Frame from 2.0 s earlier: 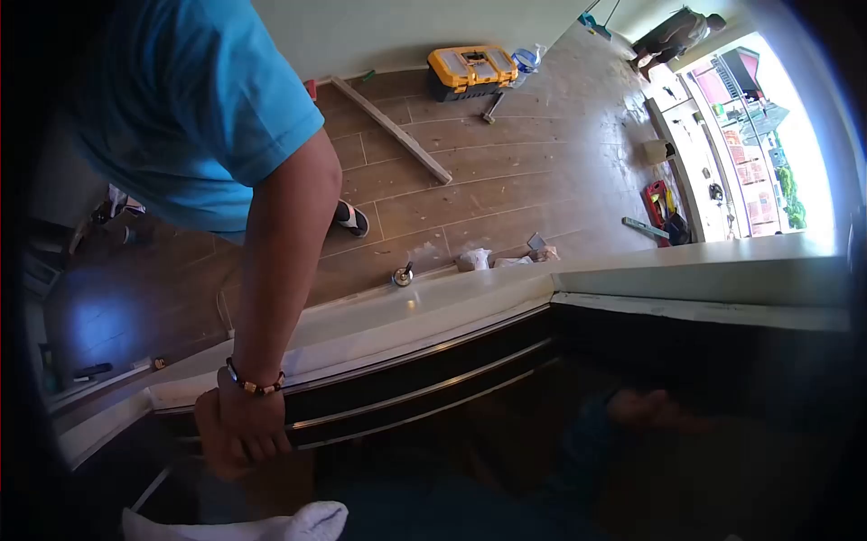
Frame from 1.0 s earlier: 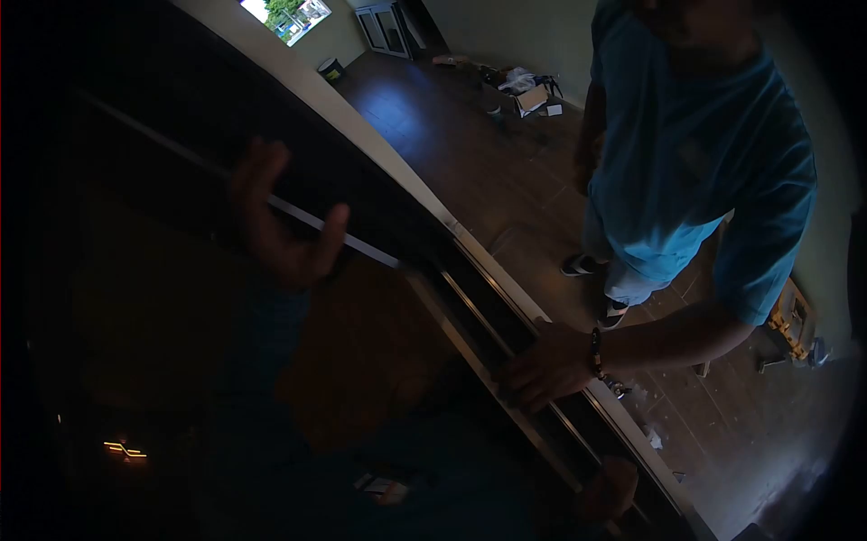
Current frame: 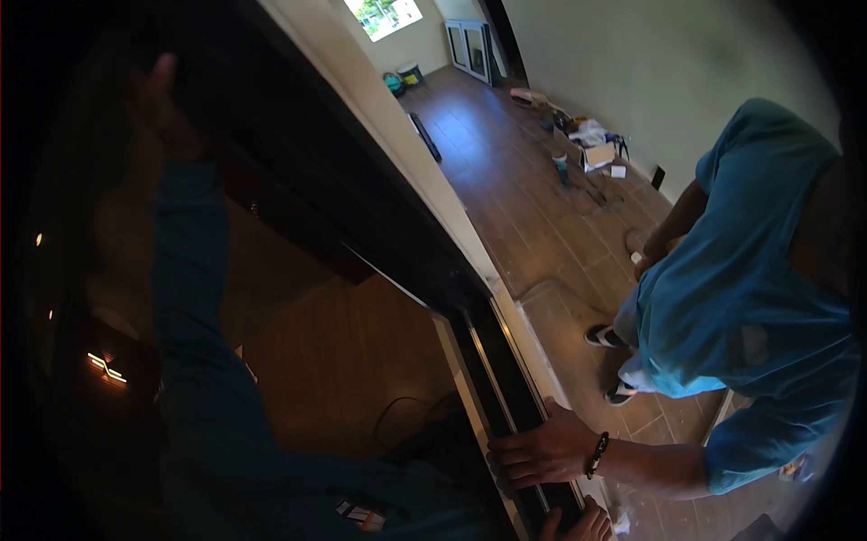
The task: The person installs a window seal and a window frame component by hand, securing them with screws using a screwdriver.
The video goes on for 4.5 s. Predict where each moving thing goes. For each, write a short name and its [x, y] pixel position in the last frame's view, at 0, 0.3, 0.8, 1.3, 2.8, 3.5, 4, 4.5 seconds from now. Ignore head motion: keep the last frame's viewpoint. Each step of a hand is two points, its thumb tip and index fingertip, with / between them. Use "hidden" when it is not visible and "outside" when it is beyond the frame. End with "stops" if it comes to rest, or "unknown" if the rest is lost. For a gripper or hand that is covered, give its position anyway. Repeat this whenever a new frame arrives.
black window frame: [339, 189] [167, 14] hidden hidden hidden hidden hidden hidden

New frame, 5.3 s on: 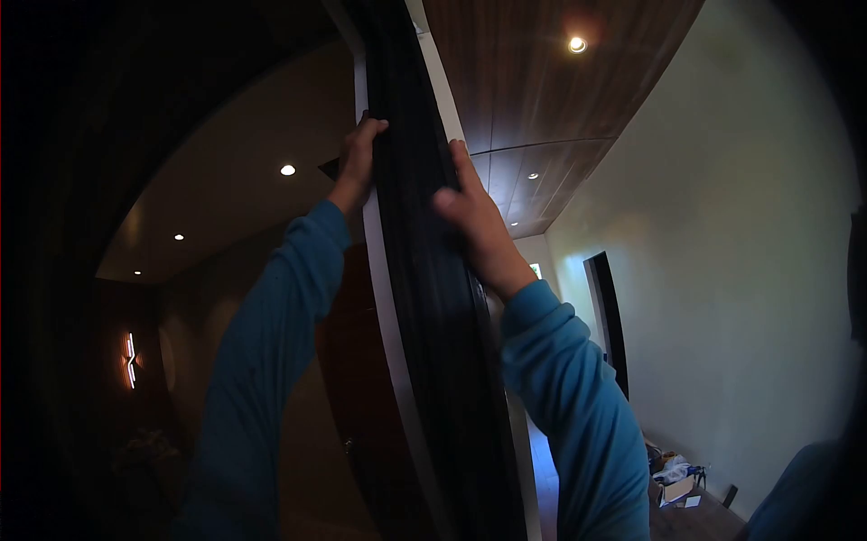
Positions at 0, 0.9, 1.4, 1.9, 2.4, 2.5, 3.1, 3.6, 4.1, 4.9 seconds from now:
black window frame: [440, 338] [475, 456] [475, 534] outside outside outside outside outside outside outside
white printed protective film strip: hidden [513, 452] [513, 452] [513, 452] outside outside outside outside outside [545, 536]
left hand: [381, 121]/[393, 129] [424, 219]/[415, 169] [547, 396]/[550, 351] [548, 426]/[551, 386] [547, 437]/[548, 397] [546, 441]/[547, 401] [540, 452]/[540, 412] [538, 462]/[536, 424] [534, 479]/[532, 442] [505, 514]/[498, 472]
right hand: [436, 199]/[459, 153] [523, 367]/[538, 328] outside outside outside outside outside outside outside outside

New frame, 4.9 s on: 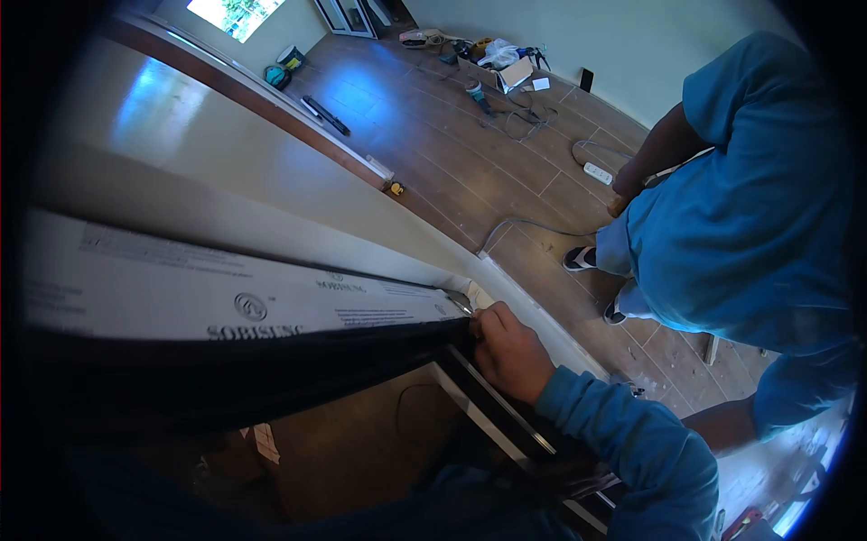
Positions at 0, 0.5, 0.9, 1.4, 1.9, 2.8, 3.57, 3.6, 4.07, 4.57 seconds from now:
black window frame: [271, 379] [222, 303] [248, 349] [279, 374] [273, 357] hidden hidden hidden [235, 320] [218, 298]
white printed protective film strip: [257, 298] [190, 298] [190, 298] [190, 298] [267, 286] [261, 325] [263, 314] [263, 312] [229, 230] [459, 289]
torn scrap of protective film: hidden hidden hidden hidden hidden hidden hidden hidden [554, 379] [618, 441]
left hand: [220, 253]/[146, 196] [368, 384]/[263, 342] [360, 362]/[322, 333] [350, 384]/[327, 352] [359, 377]/[321, 341] unknown
right hand: [483, 347]/[480, 330] [485, 349]/[483, 333] [493, 361]/[483, 328] [525, 460]/[552, 391] [485, 303]/[478, 274] [454, 409]/[448, 396] [493, 306]/[482, 292] [494, 305]/[483, 292] [615, 322]/[609, 322] [484, 291]/[487, 292]

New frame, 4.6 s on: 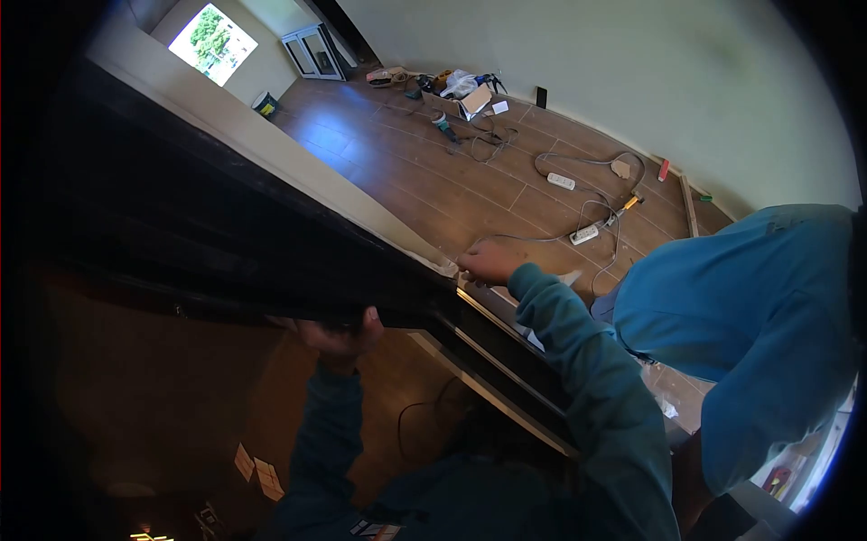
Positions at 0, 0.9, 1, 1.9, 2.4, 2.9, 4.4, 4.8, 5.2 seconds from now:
black window frame: [257, 243] [222, 258] [227, 267] [291, 369] [295, 248] [353, 335] [314, 378] hidden hidden
white printed protective film strip: [440, 268] [328, 80] [326, 147] [326, 147] [326, 147] hidden hidden hidden hidden
left hand: [373, 307]/[310, 281] [370, 316]/[321, 280] [369, 315]/[320, 281] [357, 342]/[343, 311] [377, 314]/[308, 274] [366, 331]/[293, 281] [281, 333]/[283, 332] [282, 254]/[285, 255] [314, 197]/[315, 202]
right hand: [460, 260]/[463, 264] outside outside [459, 313]/[468, 284] [594, 508]/[540, 514] outside [280, 334]/[280, 327] [331, 241]/[335, 239] [387, 160]/[390, 161]

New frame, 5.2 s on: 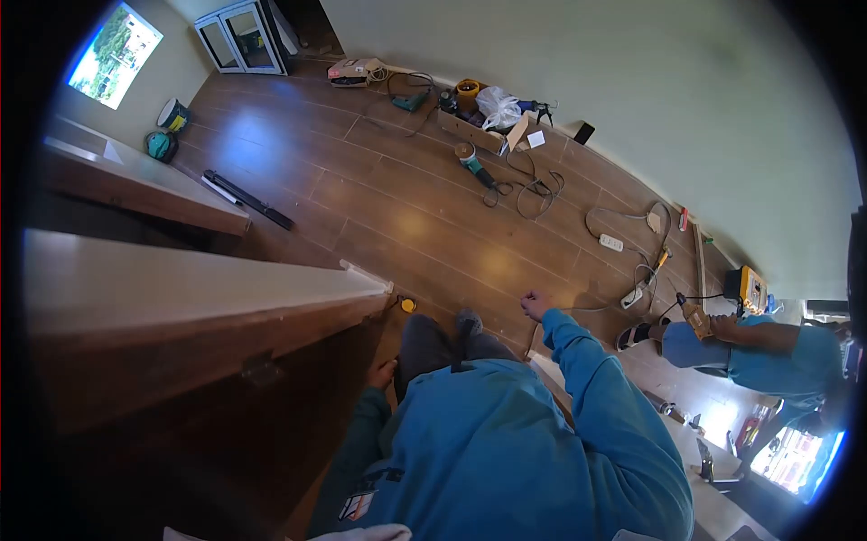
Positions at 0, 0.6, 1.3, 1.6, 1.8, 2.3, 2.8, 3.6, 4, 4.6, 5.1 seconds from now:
yellow tub of screws: [469, 92] [469, 92] [469, 94] [469, 84] [449, 59] [407, 97] [398, 112] [421, 114] stops
white plastic bag: [499, 108] [499, 108] [499, 108] [499, 108] [499, 108] [499, 108] [516, 108] [444, 130] [437, 127] [444, 131] [468, 109]
blue caulking gun: [534, 108] [534, 108] [534, 108] [534, 108] [534, 108] [534, 108] [534, 108] [534, 108] [519, 106] [500, 122] [500, 122]
left hand: [396, 360]/[396, 365] [374, 122]/[367, 125] [392, 107]/[389, 112] [413, 86]/[411, 90] [426, 61]/[425, 67] [403, 93]/[404, 96] [395, 108]/[394, 110] [432, 94]/[434, 94] [509, 102]/[510, 100] [495, 117]/[495, 116] [496, 90]/[499, 90]
right hand: [520, 302]/[520, 300] [502, 200]/[496, 204] [471, 95]/[474, 100] [472, 85]/[476, 88] [453, 61]/[462, 60] [454, 82]/[464, 83] [517, 103]/[520, 105] [439, 120]/[442, 126] [429, 116]/[433, 120] [434, 115]/[436, 118] [462, 93]/[467, 97]

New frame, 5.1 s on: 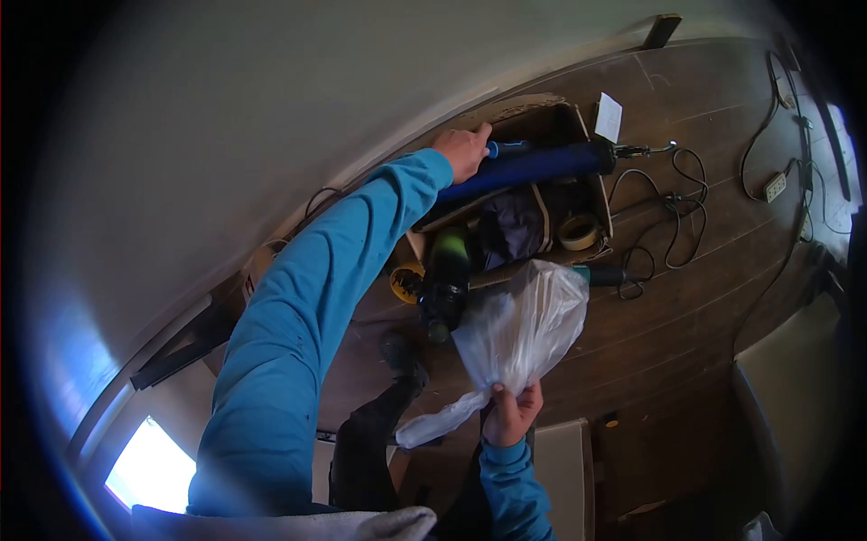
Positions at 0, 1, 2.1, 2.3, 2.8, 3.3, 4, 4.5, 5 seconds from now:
white plastic bag: [522, 329] [520, 245] stops
blue-handled screwdriver: [503, 147] [428, 398] [430, 394] stops
left hand: [484, 152]/[482, 137] [406, 281]/[403, 279] [395, 276]/[398, 271] [401, 272]/[400, 269] [384, 291]/[390, 292] [427, 291]/[422, 288] [426, 286]/[426, 283] [409, 290]/[415, 287] [427, 281]/[425, 275]
right hand: [500, 383]/[513, 361] [418, 405]/[423, 404] stops

